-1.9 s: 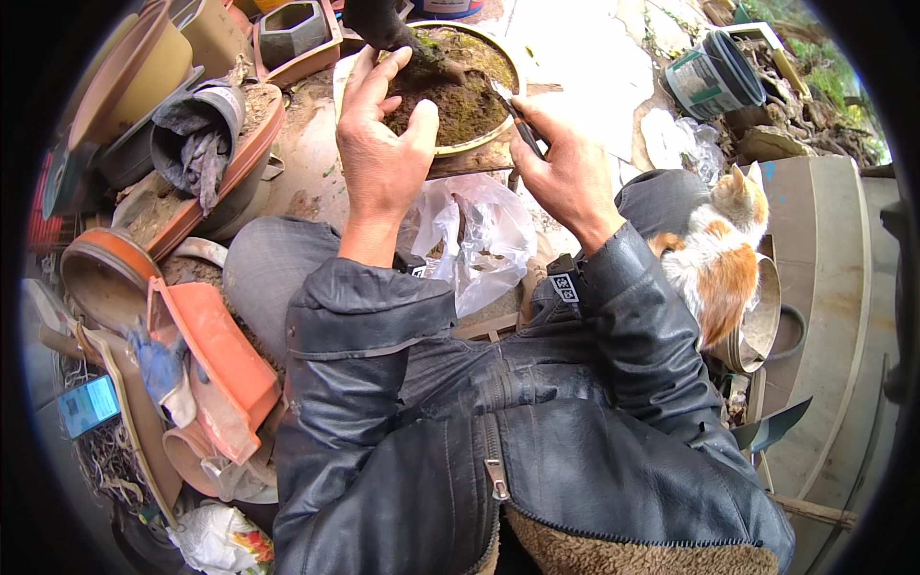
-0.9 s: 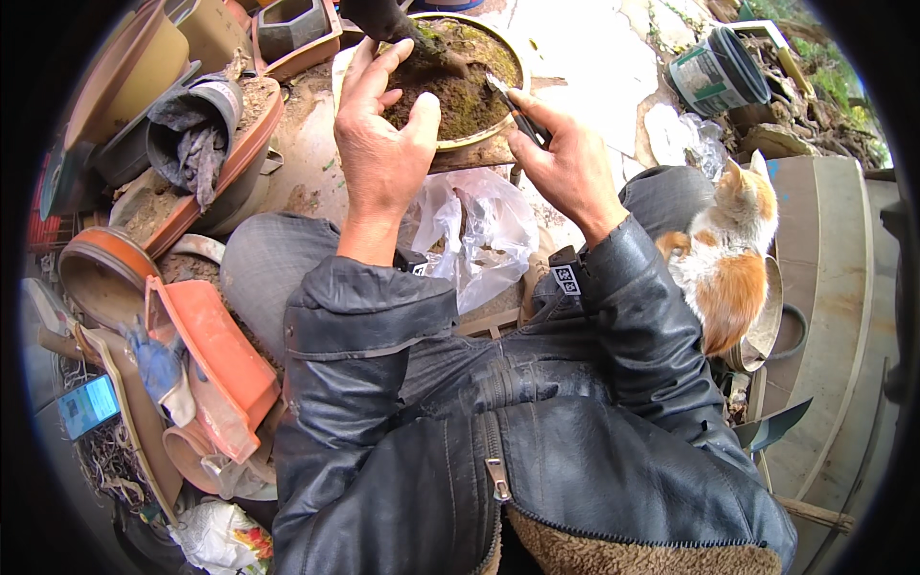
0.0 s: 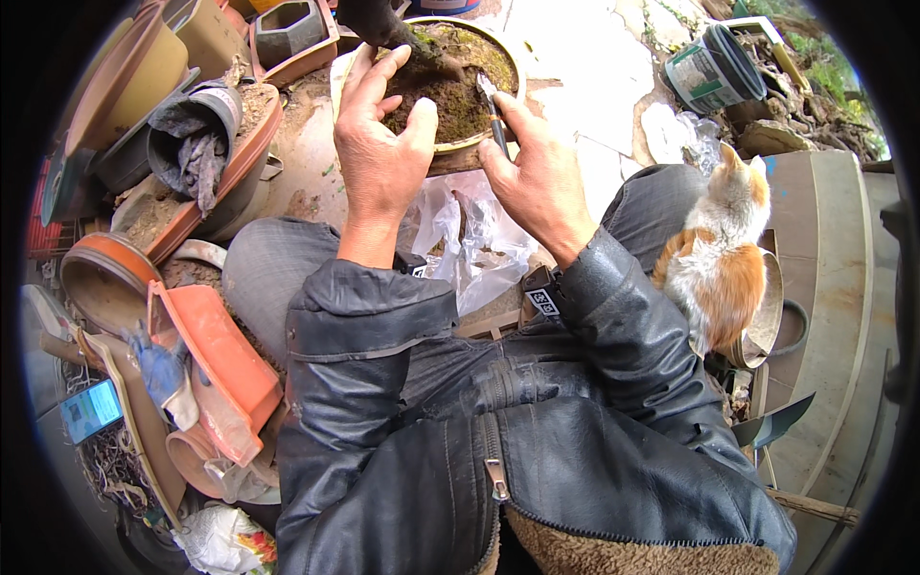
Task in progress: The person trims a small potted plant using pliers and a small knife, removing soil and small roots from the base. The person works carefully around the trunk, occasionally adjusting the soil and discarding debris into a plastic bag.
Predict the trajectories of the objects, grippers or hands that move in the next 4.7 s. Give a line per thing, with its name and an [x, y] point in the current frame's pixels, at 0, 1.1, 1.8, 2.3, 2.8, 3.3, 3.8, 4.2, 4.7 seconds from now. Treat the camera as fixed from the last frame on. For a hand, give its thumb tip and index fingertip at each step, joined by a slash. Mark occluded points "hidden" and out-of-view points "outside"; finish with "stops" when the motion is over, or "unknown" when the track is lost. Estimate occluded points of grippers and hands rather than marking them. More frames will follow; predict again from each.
small dark-handled metal knife tool: [497, 122] [489, 114] [509, 127] [506, 122] [500, 120] [496, 126] [492, 120] [492, 120] [553, 62]
left hand: [420, 104]/[409, 53] [425, 101]/[412, 53] [421, 104]/[421, 67] [450, 122]/[449, 93] unknown
right hand: [490, 140]/[500, 97] [482, 129]/[491, 91] [503, 147]/[510, 101] [505, 142]/[509, 98] [495, 140]/[500, 97] [493, 147]/[498, 103] [489, 138]/[489, 94] [490, 137]/[490, 94] [566, 82]/[555, 66]

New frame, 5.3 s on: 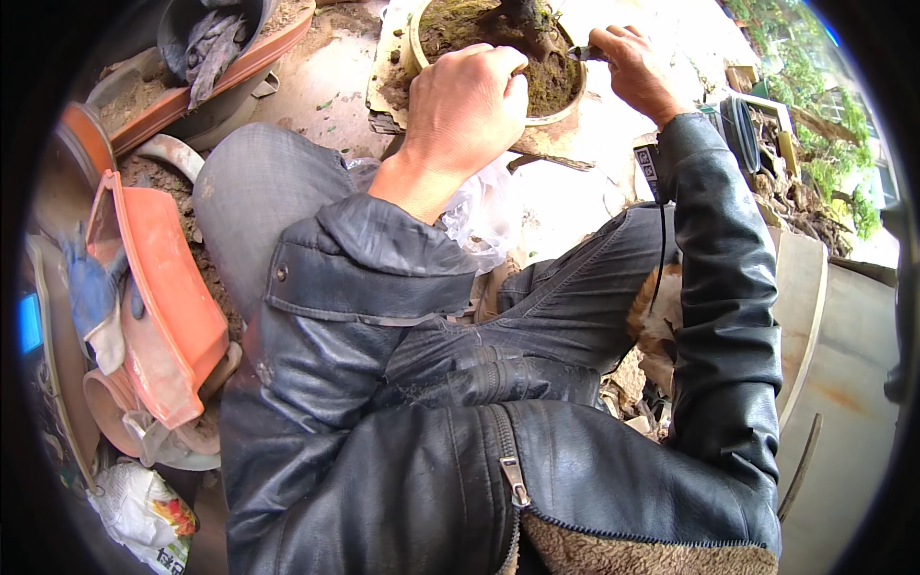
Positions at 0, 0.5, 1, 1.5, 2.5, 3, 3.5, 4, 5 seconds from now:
small dark-handled metal knife tool: [588, 53] [578, 49] [564, 29] [562, 22] [643, 52] [523, 149] [564, 110] [558, 107] [550, 114]
left hand: [518, 75]/[519, 59] [515, 75]/[516, 63] [512, 74]/[512, 59] [516, 74]/[518, 60] [509, 69]/[507, 55] [518, 82]/[527, 101] [495, 62]/[500, 81] [495, 55]/[497, 75] [490, 56]/[493, 76]
right hand: [610, 45]/[590, 44] [598, 39]/[575, 36] [586, 36]/[565, 30] [580, 32]/[565, 26] [639, 64]/[635, 55] [510, 172]/[540, 113] [553, 119]/[570, 88] [550, 117]/[566, 83] [535, 129]/[559, 91]

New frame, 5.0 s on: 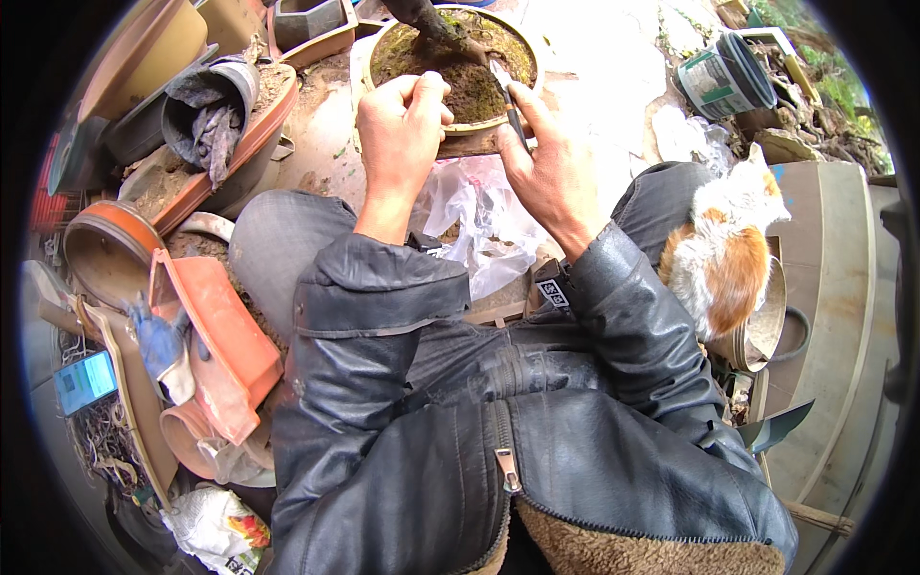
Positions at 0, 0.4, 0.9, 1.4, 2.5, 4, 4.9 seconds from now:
small dark-handled metal knife tool: [512, 109] [508, 113] [488, 111] [490, 109] [468, 88] [494, 113] [499, 137]
left hand: [434, 78]/[448, 93] [443, 83]/[446, 95] [431, 91]/[424, 71] [444, 107]/[449, 66] [445, 104]/[446, 64] [415, 89]/[404, 68] [414, 85]/[404, 67]
right hand: [502, 128]/[513, 85] [498, 132]/[508, 88] [483, 132]/[490, 86] [485, 126]/[490, 85] [467, 104]/[473, 69] [488, 131]/[492, 87] [495, 161]/[503, 109]

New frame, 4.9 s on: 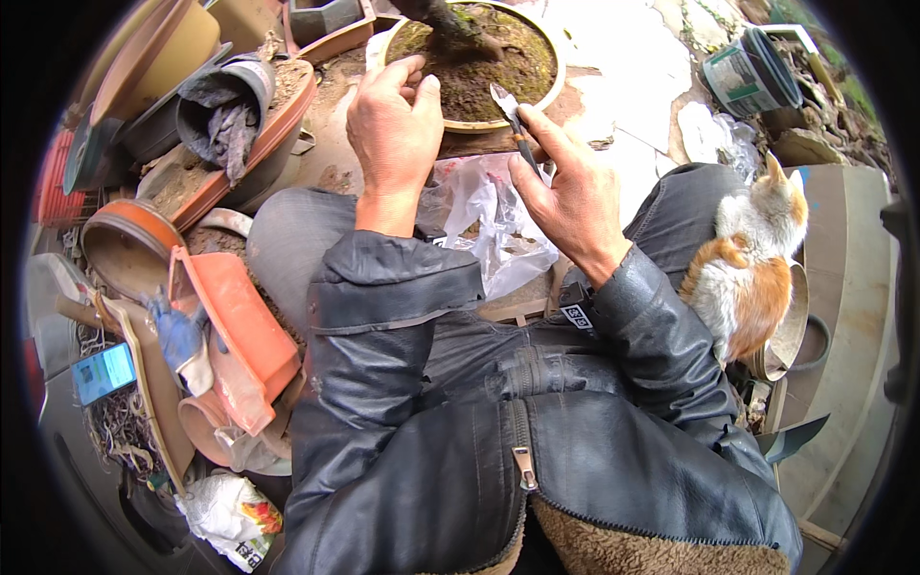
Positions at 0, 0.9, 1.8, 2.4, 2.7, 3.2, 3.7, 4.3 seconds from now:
small dark-handled metal knife tool: [519, 135] [511, 108] [530, 110] [515, 111] [516, 108] [534, 94] [554, 105] [518, 110]
left hand: [432, 81]/[420, 63] [469, 96]/[474, 63] [467, 98]/[474, 64] [467, 98]/[476, 63] [467, 98]/[475, 64] [477, 95]/[490, 66] [495, 99]/[497, 84] [469, 94]/[473, 68]
right hand: [515, 160]/[523, 106] [506, 126]/[514, 80] [525, 132]/[530, 87] [513, 124]/[515, 78] [513, 120]/[515, 77] [528, 127]/[534, 89] [539, 126]/[544, 89] [517, 142]/[526, 96]

